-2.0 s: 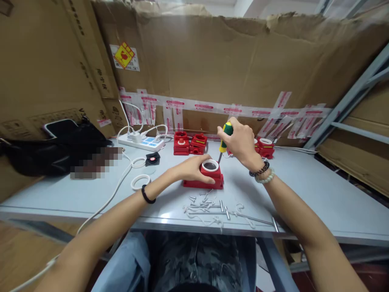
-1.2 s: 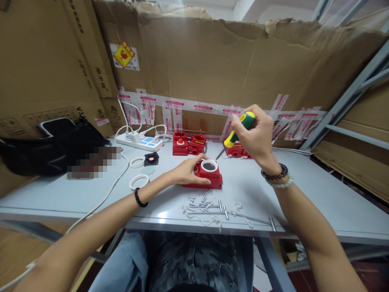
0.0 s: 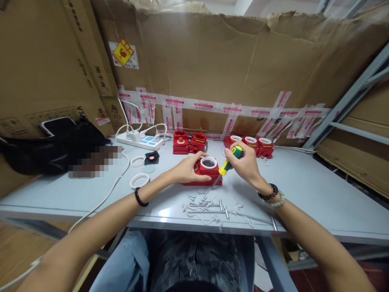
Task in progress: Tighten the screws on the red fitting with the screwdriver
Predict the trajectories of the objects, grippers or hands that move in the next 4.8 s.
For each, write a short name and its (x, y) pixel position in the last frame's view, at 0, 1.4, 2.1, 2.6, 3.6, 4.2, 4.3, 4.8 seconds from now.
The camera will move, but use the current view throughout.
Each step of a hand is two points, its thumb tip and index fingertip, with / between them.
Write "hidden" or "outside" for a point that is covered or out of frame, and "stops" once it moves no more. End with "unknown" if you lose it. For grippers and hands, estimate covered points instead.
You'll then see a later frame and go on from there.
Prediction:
green and yellow screwdriver: (227, 165) (245, 152) (243, 151) (241, 153) (242, 153) (223, 149) (225, 148) (226, 147)
right hand: (225, 150)/(230, 152) (251, 133)/(254, 139) (249, 134)/(252, 140) (246, 136)/(250, 143) (247, 136)/(250, 141) (217, 130)/(216, 135) (219, 128)/(223, 134) (219, 132)/(226, 136)

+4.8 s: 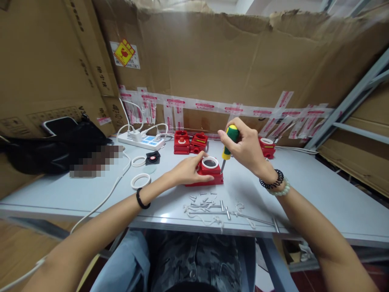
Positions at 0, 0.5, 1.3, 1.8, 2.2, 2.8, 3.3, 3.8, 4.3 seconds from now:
green and yellow screwdriver: (228, 148) (231, 149) (222, 147) (230, 150) (236, 147) (235, 146) (234, 148) stops
right hand: (221, 132)/(228, 136) (224, 133)/(232, 136) (212, 138)/(218, 139) (223, 134)/(230, 137) (235, 129)/(241, 133) (234, 130)/(239, 134) (230, 130)/(237, 134) stops

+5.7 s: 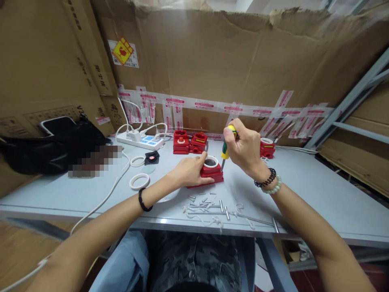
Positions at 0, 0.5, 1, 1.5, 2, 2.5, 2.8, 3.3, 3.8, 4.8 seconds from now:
right hand: (225, 128)/(225, 134) (225, 133)/(217, 126) (215, 134)/(220, 135) (218, 129)/(222, 134) (225, 128)/(227, 126) (223, 133)/(216, 131) (221, 128)/(228, 132) (224, 130)/(230, 129) (214, 135)/(218, 131) (222, 132)/(229, 137)

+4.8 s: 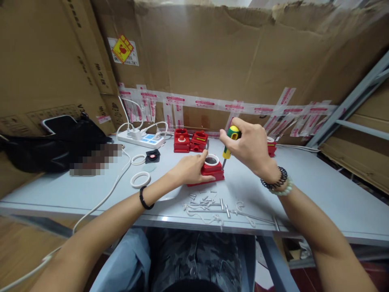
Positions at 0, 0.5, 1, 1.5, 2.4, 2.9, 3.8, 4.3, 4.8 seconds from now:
green and yellow screwdriver: (228, 148) (228, 146) (226, 147) (227, 148) (227, 145) (228, 146) (227, 140) (230, 143) (229, 158)
red fitting with white ring: (206, 171) (206, 171) (206, 171) (206, 171) (206, 171) (206, 171) (202, 167) (196, 168) (196, 166)
left hand: (215, 178)/(208, 155) (214, 178)/(208, 156) (214, 178)/(208, 155) (215, 178)/(208, 155) (215, 178)/(208, 155) (216, 178)/(209, 155) (203, 174)/(209, 157) (201, 151)/(197, 152) (191, 177)/(202, 147)
right hand: (223, 130)/(231, 136) (223, 131)/(223, 132) (221, 138)/(220, 132) (223, 143)/(215, 132) (219, 143)/(228, 138) (221, 136)/(234, 133) (222, 129)/(227, 127) (224, 131)/(231, 130) (227, 146)/(235, 145)

